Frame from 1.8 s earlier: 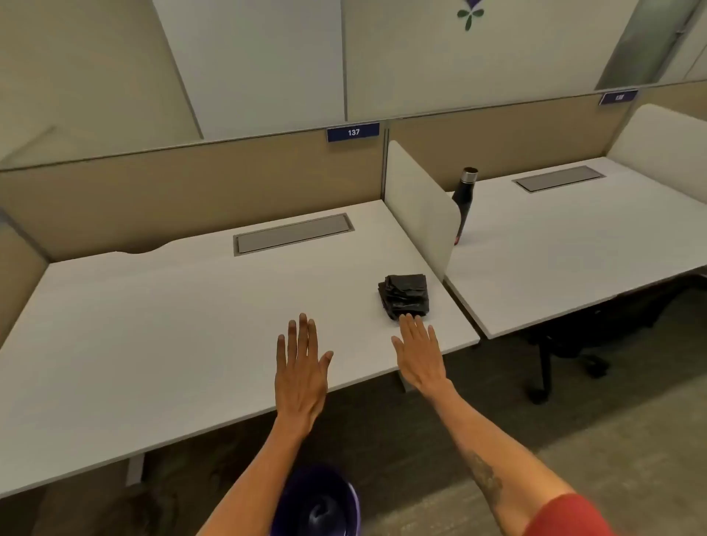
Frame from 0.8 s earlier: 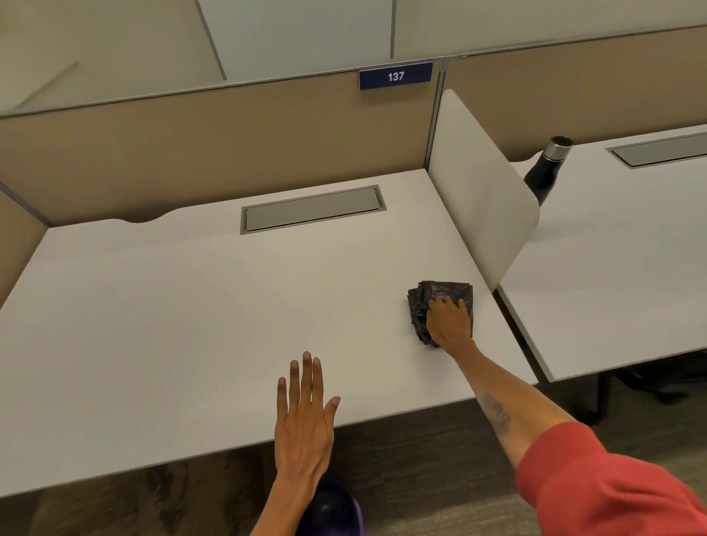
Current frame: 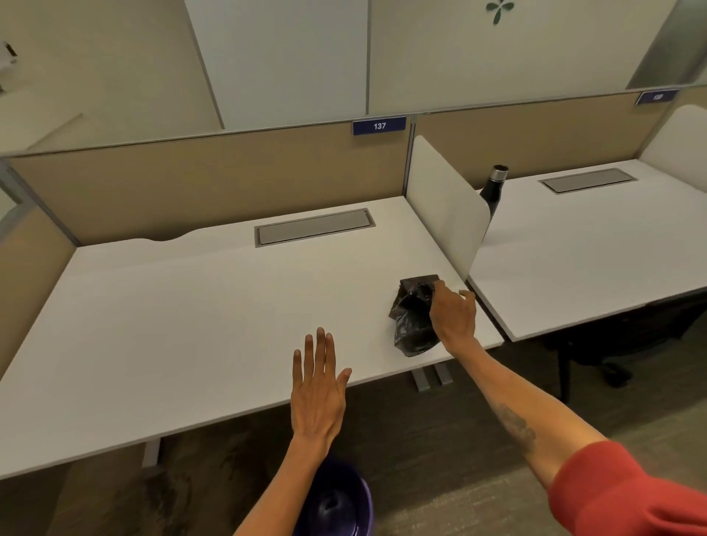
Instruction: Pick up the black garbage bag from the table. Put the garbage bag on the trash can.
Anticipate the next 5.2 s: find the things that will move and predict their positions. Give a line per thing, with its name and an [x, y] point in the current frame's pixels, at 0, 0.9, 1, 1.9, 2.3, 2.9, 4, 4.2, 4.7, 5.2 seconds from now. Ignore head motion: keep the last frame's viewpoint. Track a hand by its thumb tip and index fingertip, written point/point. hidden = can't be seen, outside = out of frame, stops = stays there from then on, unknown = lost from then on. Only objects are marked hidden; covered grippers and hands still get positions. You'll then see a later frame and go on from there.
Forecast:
black garbage bag: [416, 320] outside outside outside outside outside outside outside outside [323, 518]
left hand: [344, 366]/[321, 337] [301, 535]/[287, 475] outside/[297, 488] [258, 522]/[261, 491] outside/[265, 526] outside outside/[301, 535] outside/[289, 528] outside/[290, 534] outside/[290, 526]
right hand: [439, 299]/[439, 295] [337, 468]/[339, 471] [342, 464]/[342, 475] [402, 487]/[399, 516] [398, 496]/[387, 511] outside [382, 535]/[365, 521] [367, 534]/[364, 500] [374, 525]/[364, 516] [358, 520]/[357, 494]

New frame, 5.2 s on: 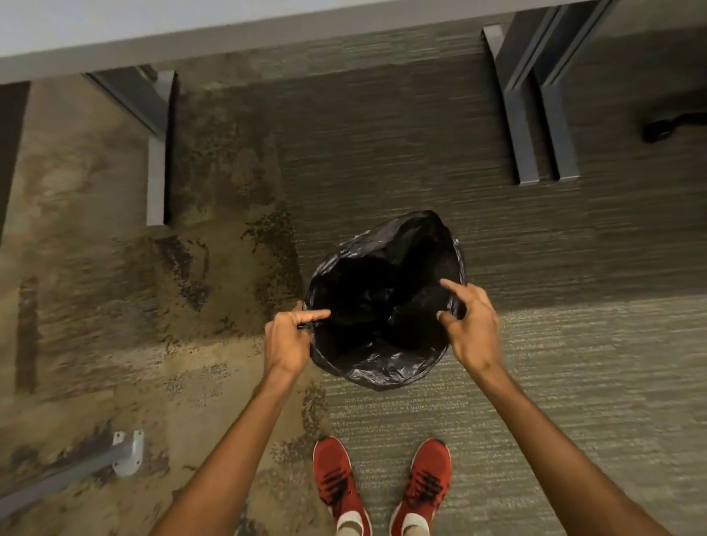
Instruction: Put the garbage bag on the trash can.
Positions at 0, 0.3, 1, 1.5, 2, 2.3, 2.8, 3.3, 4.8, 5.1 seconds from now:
black garbage bag: [386, 302] [379, 300] [376, 324] [375, 329] [375, 327] [377, 322] [378, 310] [381, 304] stops
left hand: [298, 334]/[325, 305] [332, 338]/[306, 282] [325, 363]/[293, 315] [324, 354]/[300, 308] [326, 364]/[302, 309] [309, 337]/[298, 290] [317, 282]/[310, 263] [336, 276]/[325, 246] [357, 243]/[357, 237] [356, 245]/[354, 239]
right hand: [443, 316]/[445, 281] [435, 328]/[441, 284] [429, 364]/[454, 320] [437, 348]/[438, 324] [432, 349]/[433, 323] [442, 330]/[455, 305] [430, 285]/[444, 274] [426, 273]/[424, 248] [434, 249]/[428, 248] [422, 246]/[415, 241]

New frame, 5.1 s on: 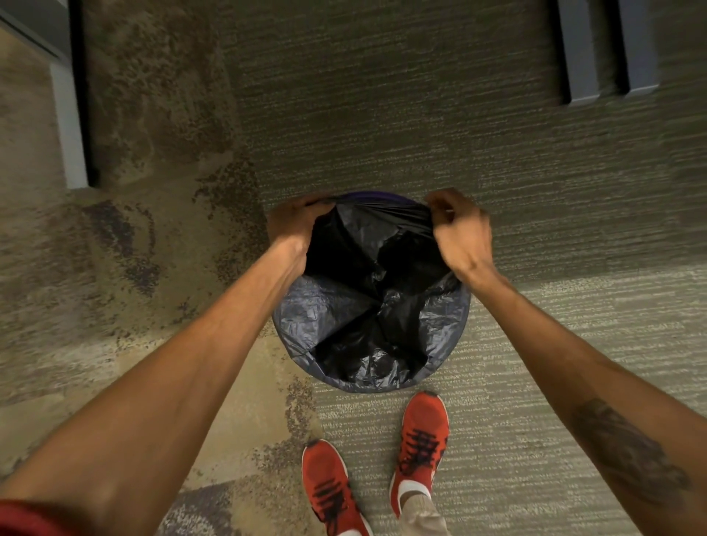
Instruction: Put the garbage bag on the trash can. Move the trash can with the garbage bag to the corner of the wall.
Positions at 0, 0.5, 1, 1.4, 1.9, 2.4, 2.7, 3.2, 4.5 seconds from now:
black garbage bag: [372, 294] [372, 296] [370, 289] [370, 296] [372, 297] [372, 291] [363, 300] [367, 294] [236, 293]
purple trash can: [372, 291] [372, 291] [367, 288] [368, 295] [370, 298] [371, 292] [367, 296] [367, 296] [248, 289]
left hand: [332, 208]/[330, 199] [329, 203]/[331, 195] [328, 198]/[322, 197] [322, 213]/[322, 225] [271, 262]/[298, 271] [278, 279]/[287, 280] [316, 280]/[318, 265] [356, 336]/[343, 284] [207, 373]/[186, 360]
right hand: [435, 206]/[424, 198] [389, 209]/[393, 213] [389, 180]/[389, 190] [390, 203]/[393, 217] [453, 250]/[431, 259] [444, 269]/[434, 270] [432, 258]/[425, 246] [379, 314]/[375, 271] [319, 330]/[318, 308]

